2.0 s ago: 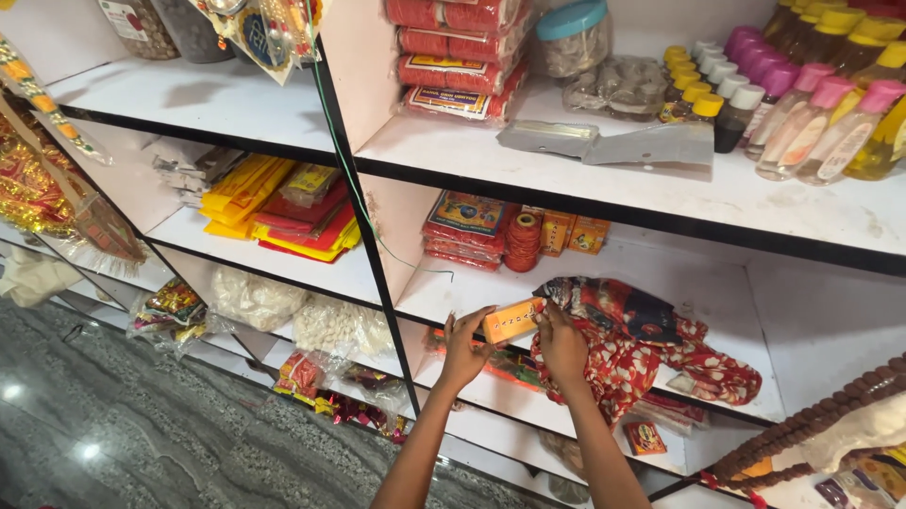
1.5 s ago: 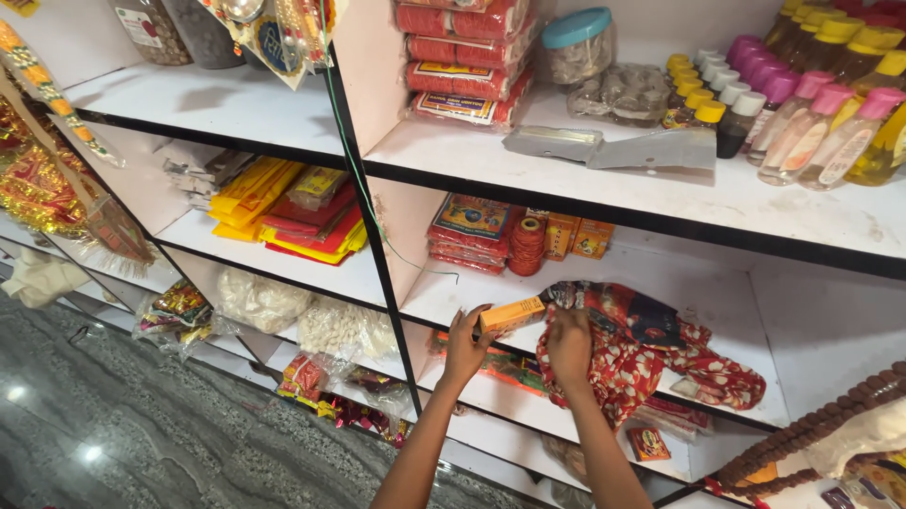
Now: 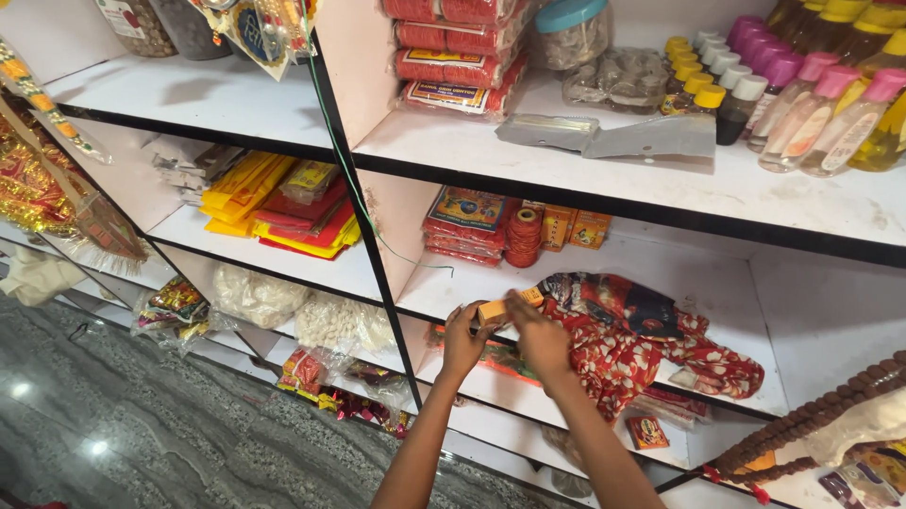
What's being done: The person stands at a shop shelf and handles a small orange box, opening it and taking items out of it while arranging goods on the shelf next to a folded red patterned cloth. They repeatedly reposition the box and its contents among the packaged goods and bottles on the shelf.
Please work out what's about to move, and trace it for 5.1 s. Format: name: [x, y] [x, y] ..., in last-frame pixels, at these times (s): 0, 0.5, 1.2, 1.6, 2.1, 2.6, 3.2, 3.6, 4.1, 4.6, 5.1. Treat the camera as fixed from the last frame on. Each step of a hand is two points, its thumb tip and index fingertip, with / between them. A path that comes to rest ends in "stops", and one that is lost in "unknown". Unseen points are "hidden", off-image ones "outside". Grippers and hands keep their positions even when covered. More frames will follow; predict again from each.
red floral patterned cloth: [637, 336] [637, 336] [637, 336] [635, 337] [632, 335] [631, 333] [619, 330] stops
right hand: [525, 322]/[506, 299] [521, 325]/[502, 300] [534, 317]/[522, 290] [535, 316]/[521, 292] [536, 312]/[524, 290] [543, 308]/[531, 292] [544, 309]/[535, 289] [541, 313]/[535, 288] [538, 315]/[529, 291] [558, 323]/[552, 301] [517, 329]/[504, 306]

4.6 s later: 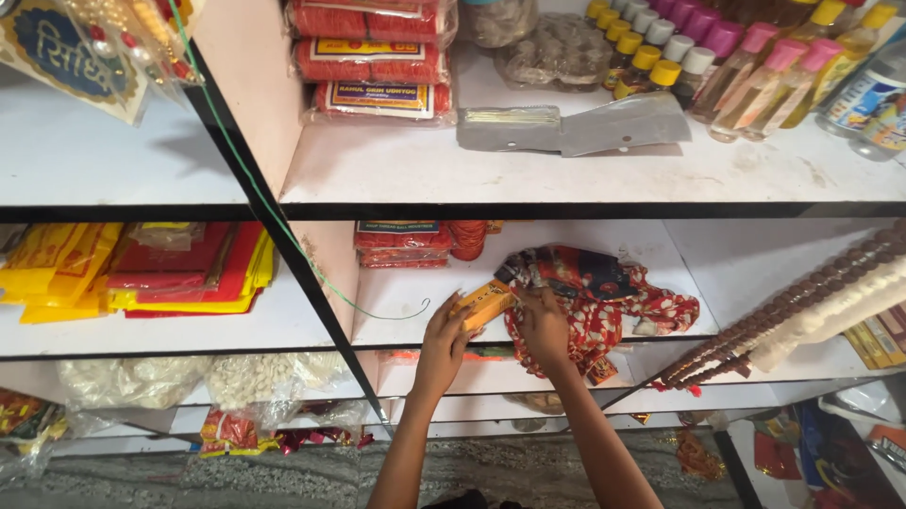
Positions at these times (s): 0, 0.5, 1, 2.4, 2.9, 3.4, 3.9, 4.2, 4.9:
small orange box: [483, 304] [481, 302] [481, 302] [482, 303] [482, 303] [478, 307] [471, 299] [473, 301] [451, 299]
left hand: [465, 331]/[470, 304] [476, 334]/[451, 295] [479, 330]/[449, 296] [479, 330]/[451, 297] [480, 332]/[450, 296] [482, 332]/[459, 297] [455, 331]/[453, 294] [466, 335]/[462, 309] [458, 322]/[412, 287]
right hand: [530, 309]/[518, 289] [492, 327]/[472, 307] [484, 327]/[466, 305] [490, 320]/[467, 299] [498, 333]/[479, 309] [516, 313]/[498, 284] [521, 313]/[502, 286] [494, 314]/[474, 294] [498, 314]/[483, 292]

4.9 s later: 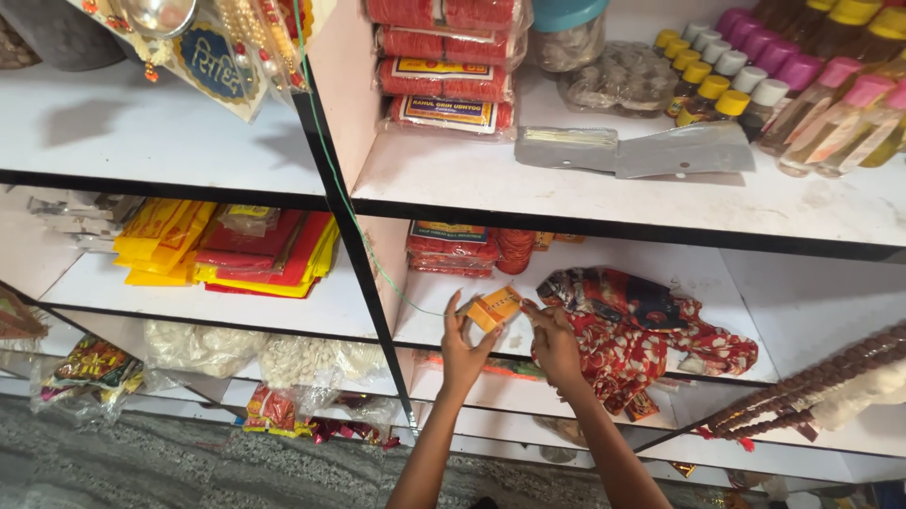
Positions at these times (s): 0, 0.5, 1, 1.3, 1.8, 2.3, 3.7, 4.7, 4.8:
small orange box: [494, 307] [501, 304] [502, 305] [499, 307] [501, 309] [501, 309] [517, 303] stops
left hand: [499, 330]/[458, 290] [514, 322]/[481, 279] [506, 327]/[496, 290] stops
right hand: [538, 328]/[526, 305] [548, 307]/[540, 286] [531, 311]/[509, 296] [527, 299]/[504, 284] [528, 298]/[505, 284] [524, 302]/[503, 285] [515, 327]/[506, 308] [517, 330]/[503, 304] [531, 324]/[518, 295]

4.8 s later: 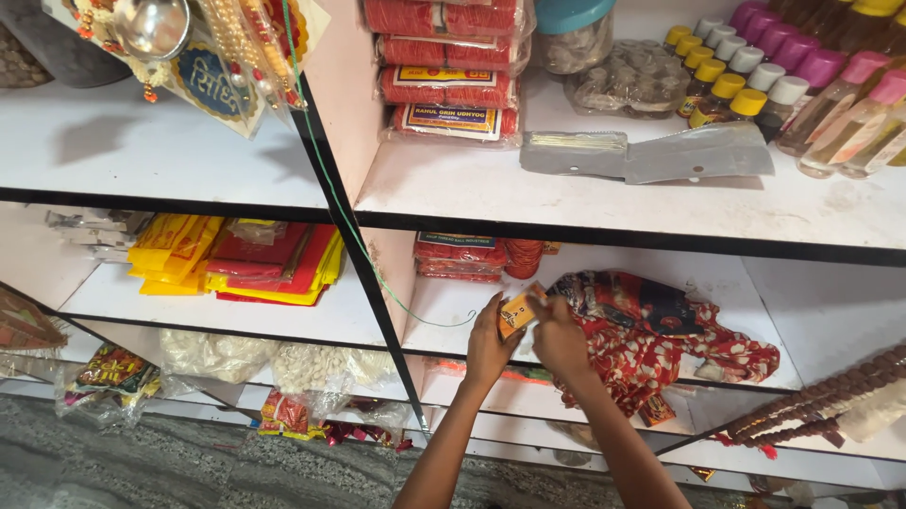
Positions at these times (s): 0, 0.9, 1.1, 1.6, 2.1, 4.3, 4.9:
small orange box: [521, 310] [528, 307] [526, 307] [526, 307] [511, 301] outside outside
red floral patterned cloth: [646, 334] [646, 334] [646, 334] [646, 334] [651, 332] [622, 341] [622, 341]
left hand: [523, 330]/[498, 292] [522, 331]/[501, 292] [522, 330]/[500, 293] [522, 333]/[501, 291] [512, 322]/[491, 293] [564, 347]/[527, 300] [562, 336]/[530, 299]
right hand: [540, 328]/[527, 298] [532, 338]/[514, 311] [532, 337]/[512, 314] [529, 332]/[510, 308] [563, 303]/[574, 284] outside outside

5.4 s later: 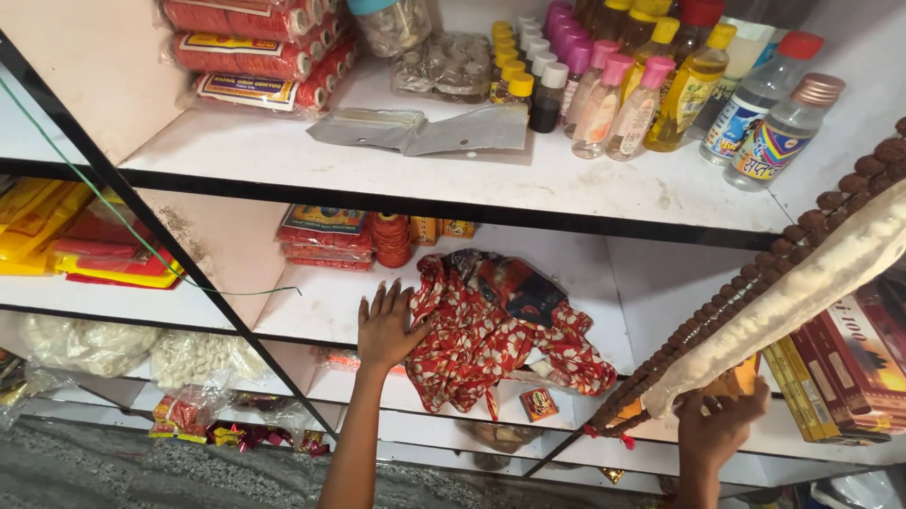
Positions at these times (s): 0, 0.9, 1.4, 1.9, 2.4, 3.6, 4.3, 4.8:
small orange box: [728, 379] hidden hidden hidden [768, 407] [804, 392] hidden hidden
right hand: [698, 388]/[761, 380] [678, 375]/[707, 354] [697, 371]/[736, 343] [696, 368]/[730, 366] [776, 410]/[839, 411] [772, 374]/[821, 373] [662, 403]/[675, 407] unknown

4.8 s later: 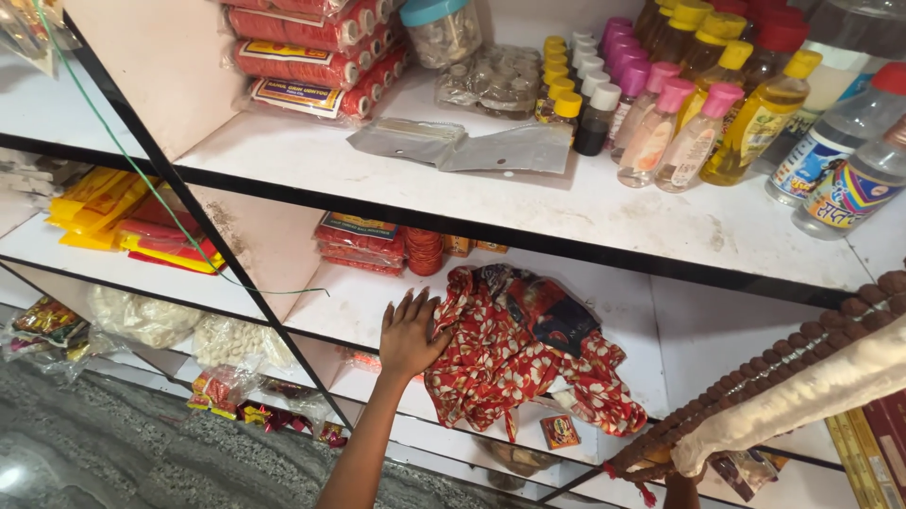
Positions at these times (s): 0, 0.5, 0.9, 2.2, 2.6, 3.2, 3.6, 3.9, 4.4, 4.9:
red floral patterned cloth: [521, 346] [521, 346] [521, 346] [521, 346] [521, 346] [521, 346] [530, 353] [545, 353] [563, 366] [568, 359]
left hand: [448, 332]/[434, 297] [451, 330]/[437, 297] [450, 330]/[437, 296] [449, 332]/[436, 299] [448, 331]/[435, 299] [443, 332]/[440, 304] [446, 334]/[444, 306] [451, 337]/[442, 306] [467, 274]/[466, 256] [470, 259]/[476, 244]

